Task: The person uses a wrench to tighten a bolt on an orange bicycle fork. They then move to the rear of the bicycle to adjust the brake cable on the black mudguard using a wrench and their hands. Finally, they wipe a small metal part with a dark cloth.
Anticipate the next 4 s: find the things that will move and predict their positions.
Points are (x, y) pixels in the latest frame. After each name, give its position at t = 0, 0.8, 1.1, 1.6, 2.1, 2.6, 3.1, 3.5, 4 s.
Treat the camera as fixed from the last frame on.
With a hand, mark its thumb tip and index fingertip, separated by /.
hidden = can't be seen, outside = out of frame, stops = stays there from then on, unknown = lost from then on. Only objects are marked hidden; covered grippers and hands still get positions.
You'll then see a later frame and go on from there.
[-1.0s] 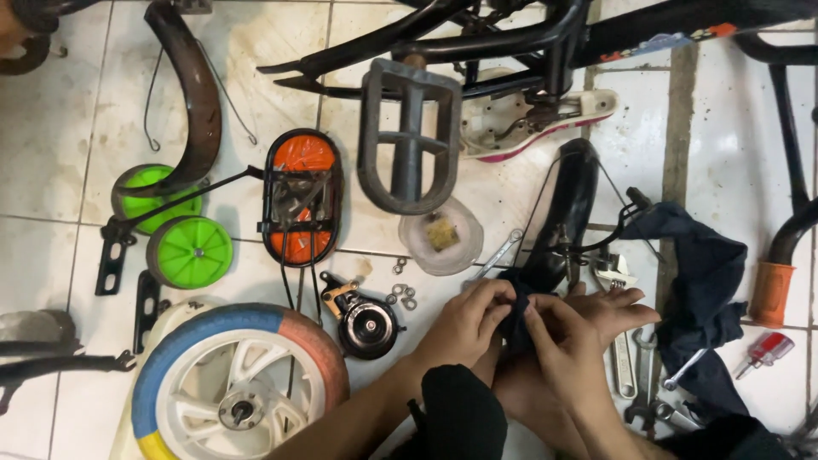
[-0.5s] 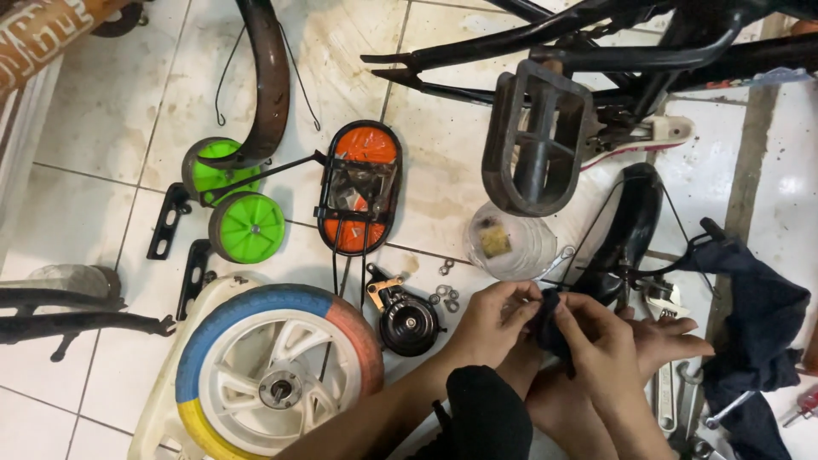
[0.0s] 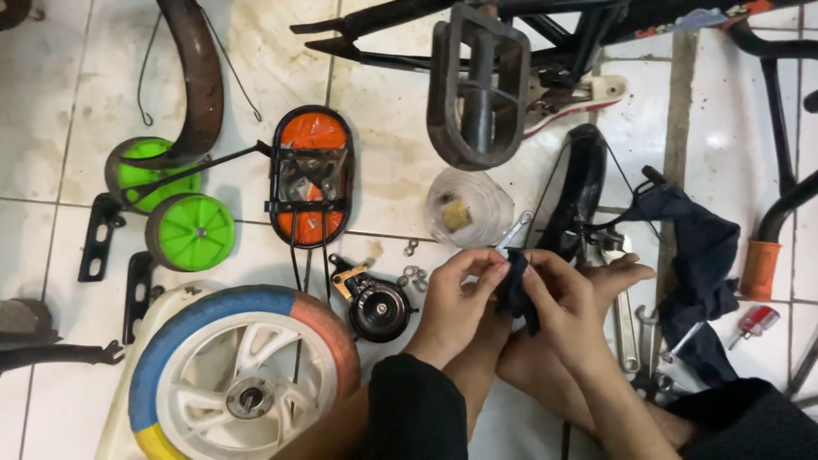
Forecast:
small dark cloth: (515, 289) (489, 296) (485, 295) (486, 294) (475, 286) (461, 272) (499, 265) (543, 294) (604, 286)
small metal nut: (504, 266) (474, 276) (471, 274) (472, 274) hidden hidden hidden hidden hidden
left hand: (506, 265)/(505, 263) (478, 281)/(473, 276) (475, 278)/(472, 276) (476, 278)/(480, 276) (400, 250)/(401, 255) (369, 232)/(366, 238) (447, 286)/(432, 290) (527, 284)/(534, 270) (599, 227)/(615, 199)
right hand: (521, 267)/(511, 258) (497, 282)/(497, 267) (486, 280)/(478, 275) (492, 284)/(484, 276) (472, 286)/(471, 278) (459, 274)/(462, 263) (510, 255)/(512, 249) (566, 289)/(559, 283) (605, 241)/(597, 247)

